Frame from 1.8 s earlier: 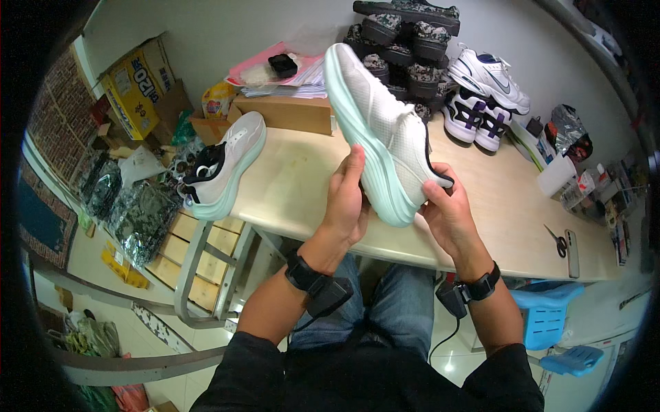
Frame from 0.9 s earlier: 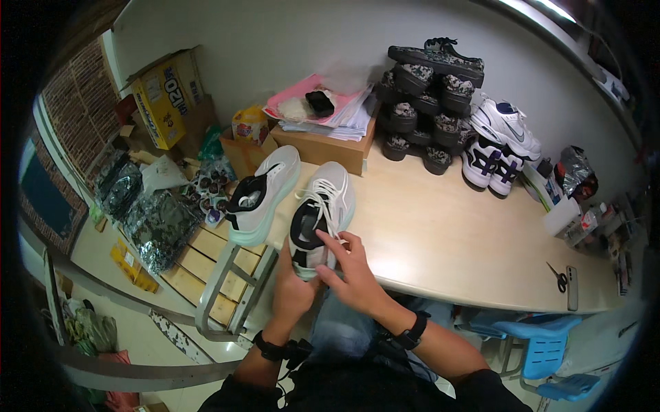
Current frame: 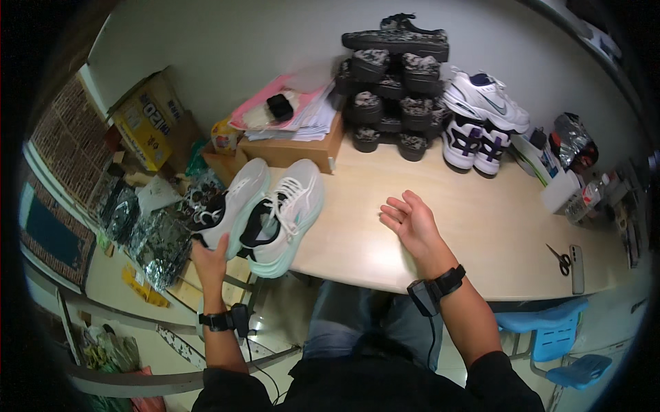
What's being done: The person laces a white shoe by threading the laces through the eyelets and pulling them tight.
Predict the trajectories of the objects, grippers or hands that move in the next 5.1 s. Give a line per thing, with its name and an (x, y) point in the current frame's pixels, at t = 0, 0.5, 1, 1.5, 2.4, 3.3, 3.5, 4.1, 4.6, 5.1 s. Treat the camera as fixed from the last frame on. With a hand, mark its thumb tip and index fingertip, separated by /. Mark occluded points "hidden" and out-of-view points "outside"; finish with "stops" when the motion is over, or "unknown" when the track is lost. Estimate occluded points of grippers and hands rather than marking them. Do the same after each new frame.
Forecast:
white sneaker with mint sole: (231, 206) (217, 167) (420, 218) (422, 213) (441, 218) (432, 210) (425, 218) stops
white shoelace: hidden hidden (396, 237) (424, 237) (464, 203) (477, 135) (522, 148) (442, 158) (433, 162) (431, 123)
left hand: (223, 237)/(200, 228) (199, 241)/(171, 227) (407, 270)/(386, 230) (409, 211)/(410, 187) (414, 195)/(396, 182) (437, 186)/(431, 178) (445, 200)/(438, 202) (455, 165)/(451, 150) (439, 136)/(433, 144) (307, 88)/(321, 90)
right hand: (405, 196)/(406, 193) (436, 186)/(433, 187) (433, 201)/(437, 192) (433, 239)/(422, 222) (472, 196)/(464, 197) (481, 109)/(477, 111) (568, 132)/(562, 123) (454, 152)/(448, 149) (443, 141)/(447, 144) (467, 142)/(471, 142)

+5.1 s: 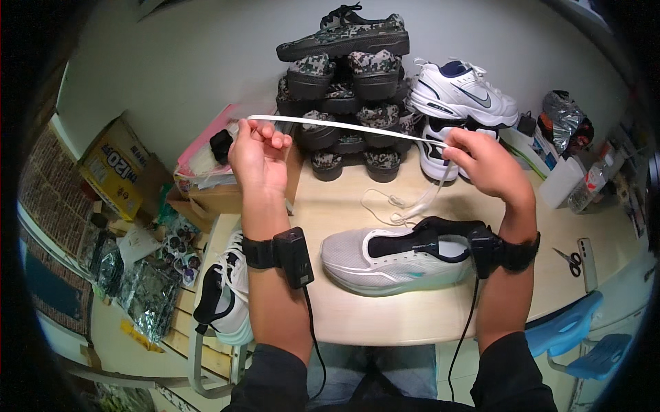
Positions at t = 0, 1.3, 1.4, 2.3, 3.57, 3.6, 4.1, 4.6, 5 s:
white sneaker with mint sole: (397, 261) (403, 246) (403, 244) (400, 241) (401, 242) (401, 242) (403, 242) (400, 242) (398, 245)
white shoelace: (397, 136) (388, 201) (386, 202) stops
left hand: (241, 120)/(256, 120) (382, 227)/(383, 221) (381, 227)/(379, 221) (377, 228)/(373, 221) (373, 239)/(367, 233) (373, 240)/(367, 233) (376, 240)/(368, 231) (372, 245)/(368, 234) (370, 250)/(371, 239)
right hand: (448, 153)/(452, 150) (399, 234)/(408, 233) (399, 232)/(408, 232) (398, 231)/(405, 229) (392, 239)/(398, 236) (392, 239)/(398, 237) (392, 242)/(396, 236) (392, 248)/(392, 245) (397, 252)/(400, 250)

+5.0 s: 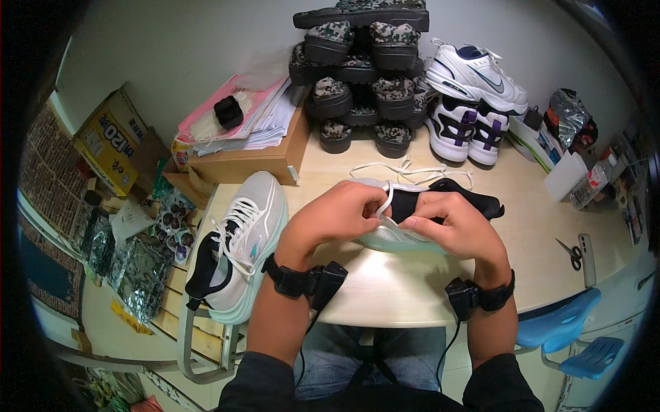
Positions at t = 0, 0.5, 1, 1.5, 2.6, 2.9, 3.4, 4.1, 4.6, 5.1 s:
white sneaker with mint sole: (414, 217) (415, 218) (413, 216) (419, 219) (415, 217) (417, 217) (417, 217) (456, 227) (457, 227) (418, 216)
white shoelace: (394, 175) (395, 176) (395, 181) (429, 196) (369, 199) (374, 206) (392, 206) (462, 253) (459, 252) (407, 222)
left hand: (379, 224)/(381, 213) (379, 219)/(380, 208) (382, 217)/(381, 205) (388, 215)/(381, 209) (364, 149)/(370, 151) (388, 174)/(396, 174) (393, 180)/(397, 181) (417, 216)/(412, 200) (427, 266)/(425, 217) (383, 222)/(389, 196)
right hand: (410, 225)/(412, 225) (413, 207)/(412, 211) (395, 215)/(396, 211) (560, 152)/(550, 148) (412, 205)/(409, 199) (411, 218)/(409, 219) (417, 191)/(418, 199) (533, 144)/(524, 163) (485, 166)/(481, 181) (498, 159)/(491, 174)

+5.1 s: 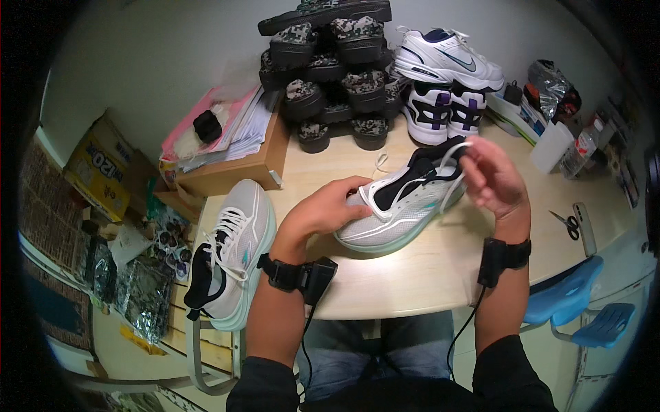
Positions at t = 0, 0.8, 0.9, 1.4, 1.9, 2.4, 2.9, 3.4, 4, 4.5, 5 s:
white sneaker with mint sole: (404, 204) (404, 202) (408, 207) (414, 212) (419, 211) (424, 208) (423, 206) (423, 200) stops
white shoelace: (392, 211) (394, 206) (391, 211) (398, 220) (389, 200) (380, 191) (375, 198) (368, 197) (368, 208) (375, 210) (380, 163)
left hand: (370, 214)/(374, 188) (371, 215)/(378, 177) (379, 220)/(379, 182) (397, 229)/(376, 224) (332, 136)/(342, 169) (313, 141)/(321, 154) (334, 188)/(330, 187) (322, 145)/(322, 138) (342, 170)/(346, 163) (358, 185)/(365, 177) (341, 160)/(342, 164)
right hand: (476, 138)/(471, 154) (529, 124)/(514, 123) (504, 132)/(501, 130) (414, 252)/(421, 229) (420, 238)/(439, 229) (435, 218)/(449, 221) (428, 237)/(426, 180) (430, 216)/(413, 158) (423, 188)/(405, 177) (378, 230)/(380, 233) (528, 131)/(515, 154)

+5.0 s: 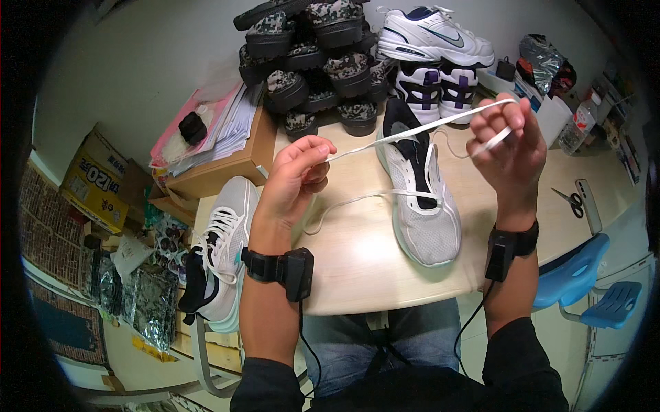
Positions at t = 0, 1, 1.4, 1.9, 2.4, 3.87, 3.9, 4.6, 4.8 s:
white sneaker with mint sole: (419, 185) (419, 185) (421, 186) (405, 190) stops
white shoelace: (366, 147) (356, 204) (381, 255) (365, 271) (354, 271) stops
left hand: (326, 148)/(328, 152) (306, 131)/(317, 138) (381, 177)/(381, 186) (375, 199)/(375, 202) (361, 201)/(357, 204) (371, 204)/(366, 214) stops
right hand: (526, 102)/(513, 128) (429, 182)/(433, 186) (431, 197)/(436, 206) (399, 189)/(394, 202) (388, 181)/(392, 200) (388, 187)/(381, 195) stops

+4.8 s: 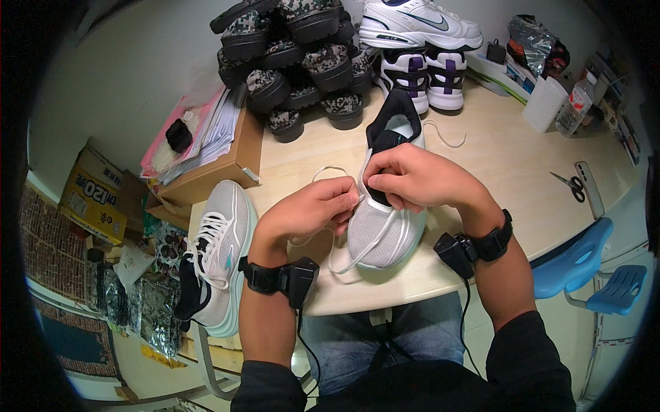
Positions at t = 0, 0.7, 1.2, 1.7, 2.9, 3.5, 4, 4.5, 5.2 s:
left hand: (357, 195)/(356, 208) (366, 194)/(360, 210) (368, 198)/(361, 215) (370, 198)/(364, 214) (366, 206)/(361, 211) (367, 203)/(354, 208) (368, 205)/(356, 205) (373, 204)/(361, 205) (376, 206)/(366, 208)
right hand: (373, 182)/(370, 191) (380, 193)/(373, 189) (390, 206)/(384, 201) (388, 202)/(384, 200) (387, 197)/(383, 201) (386, 198)/(382, 201) (387, 199)/(382, 200) (389, 199)/(384, 200) (385, 201)/(388, 202)

